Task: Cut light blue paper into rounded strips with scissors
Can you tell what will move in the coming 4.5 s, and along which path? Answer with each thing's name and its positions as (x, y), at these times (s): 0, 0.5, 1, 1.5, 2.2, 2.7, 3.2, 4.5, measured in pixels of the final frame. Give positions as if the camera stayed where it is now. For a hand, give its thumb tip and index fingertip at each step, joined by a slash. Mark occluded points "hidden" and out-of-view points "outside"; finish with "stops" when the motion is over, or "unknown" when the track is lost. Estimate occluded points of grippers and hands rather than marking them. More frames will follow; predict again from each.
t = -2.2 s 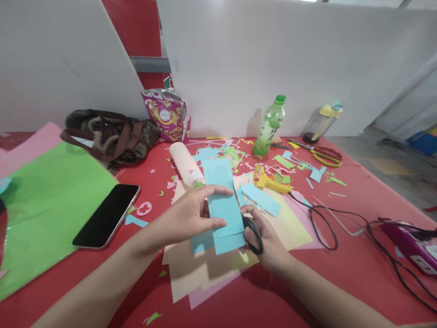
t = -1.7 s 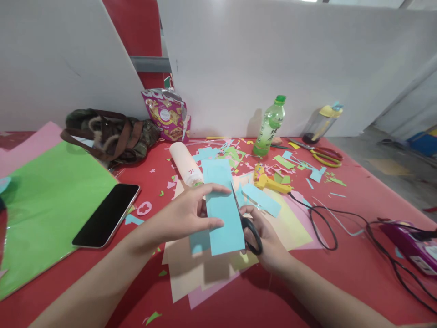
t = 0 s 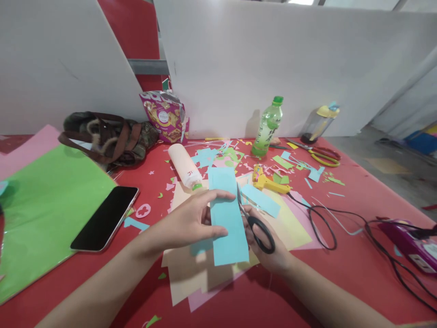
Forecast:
left hand: (229, 230)/(231, 199) (232, 235)/(237, 204) (229, 236)/(234, 204) (230, 235)/(234, 200) (235, 235)/(235, 194) (236, 238)/(237, 196) (234, 236)/(235, 195) (231, 240)/(233, 192)
right hand: (254, 223)/(243, 214) (253, 220)/(244, 214) (250, 219)/(243, 213) (249, 219)/(242, 215) stops

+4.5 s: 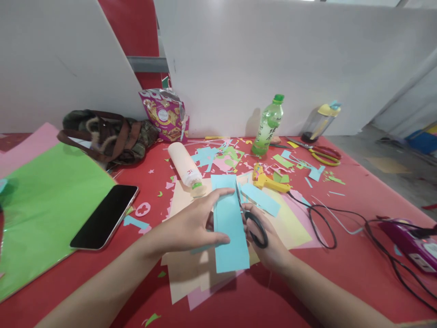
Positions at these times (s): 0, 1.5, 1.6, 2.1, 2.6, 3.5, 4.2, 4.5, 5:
light blue paper strip: (228, 221) (224, 221) (223, 222) (222, 228) (223, 227) (215, 231) (207, 234) (202, 237) (205, 240)
black-handled scissors: (243, 212) (240, 212) (239, 211) (241, 212) (242, 212) (238, 213) (237, 216) stops
left hand: (231, 239)/(233, 191) (226, 239)/(232, 190) (225, 241)/(231, 190) (221, 248)/(233, 196) (222, 246)/(234, 195) (213, 250)/(230, 195) (205, 252)/(227, 196) (199, 254)/(225, 197) (200, 259)/(228, 200)
right hand: (247, 217)/(241, 213) (244, 219)/(241, 214) (245, 220)/(240, 213) (247, 220)/(240, 213) (247, 220)/(241, 214) (247, 223)/(241, 217) (244, 227)/(240, 218) (242, 232)/(239, 220) (244, 228)/(238, 219)

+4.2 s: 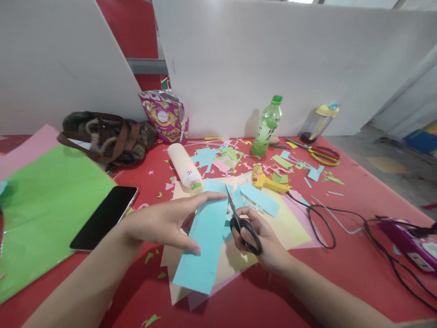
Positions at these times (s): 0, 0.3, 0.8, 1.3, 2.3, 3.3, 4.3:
light blue paper strip: (206, 234) (202, 237) (204, 240) (204, 244) (207, 276) (217, 219) (200, 226)
black-handled scissors: (236, 216) (234, 218) (235, 217) (237, 215) (240, 218) (254, 203) (237, 216)
left hand: (204, 253)/(227, 197) (198, 254)/(225, 197) (200, 259)/(227, 201) (202, 259)/(227, 203) (203, 304)/(239, 251) (187, 209)/(189, 211) (218, 209)/(210, 218)
right hand: (243, 227)/(239, 218) (241, 232)/(238, 220) (243, 228)/(238, 219) (241, 225)/(238, 217) (232, 236)/(240, 213) (242, 211)/(255, 198) (231, 224)/(240, 213)

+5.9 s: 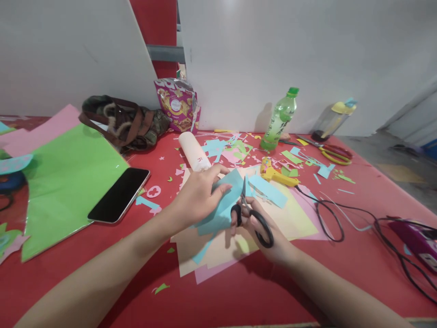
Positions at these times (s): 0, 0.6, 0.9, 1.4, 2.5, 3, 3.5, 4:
light blue paper strip: (219, 198) (219, 197) (218, 196) (215, 197) (204, 201) (205, 206) stops
right hand: (253, 216)/(242, 208) (250, 217)/(243, 209) (247, 218)/(243, 209) (245, 219)/(243, 209) (245, 227)/(240, 214) (247, 224)/(238, 214) (248, 223)/(238, 213) (244, 223)/(240, 214)

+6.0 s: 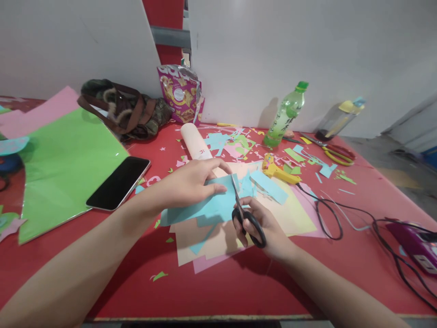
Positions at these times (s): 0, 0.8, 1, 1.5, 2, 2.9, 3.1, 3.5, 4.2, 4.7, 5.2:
light blue paper strip: (200, 202) (197, 204) (196, 204) (201, 211) (207, 219) (238, 179) (234, 182) (233, 187) (234, 181) (222, 163) (211, 152)
black-handled scissors: (239, 205) (238, 206) (238, 206) (251, 194) (251, 199) (282, 182) (277, 185) (266, 185) (260, 189) (254, 190) (245, 195)
left hand: (225, 188)/(231, 176) (223, 190)/(230, 178) (222, 190)/(230, 175) (230, 201)/(238, 180) (236, 211)/(240, 201) (222, 198)/(222, 199) (240, 186)/(239, 209) (239, 193)/(222, 211) (242, 203)/(243, 199) (234, 185)/(231, 174) (231, 178)/(228, 165)
right hand: (246, 220)/(240, 209) (242, 221)/(239, 210) (241, 221)/(239, 210) (258, 208)/(249, 195) (237, 215)/(250, 198) (264, 188)/(283, 183) (260, 192)/(276, 185) (250, 197)/(262, 187) (247, 200)/(260, 188) (244, 197)/(255, 191) (254, 211)/(242, 198)

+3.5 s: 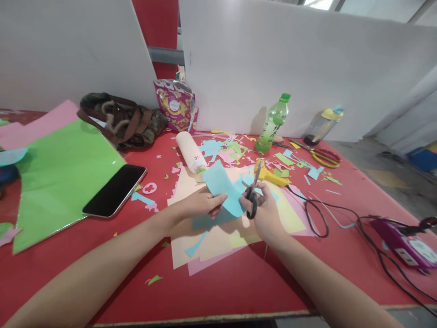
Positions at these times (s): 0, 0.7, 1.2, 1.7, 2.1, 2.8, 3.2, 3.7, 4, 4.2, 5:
light blue paper strip: (224, 190) (225, 184) (214, 167) (203, 158) (205, 161) stops
black-handled scissors: (254, 187) (249, 191) (244, 192) (234, 196) (235, 196) (233, 197) stops
left hand: (230, 195)/(214, 213) (233, 204)/(235, 201) (225, 187)/(223, 177) (222, 181)/(219, 169) (223, 186)/(222, 173) stops
right hand: (240, 199)/(251, 189) (237, 201)/(249, 190) (234, 198)/(244, 193) (241, 209)/(232, 199) (242, 209)/(231, 198) (239, 209)/(228, 198) (238, 207)/(227, 197) (237, 207)/(227, 196) (236, 207)/(227, 197) (236, 207)/(227, 199) (232, 208)/(226, 200)

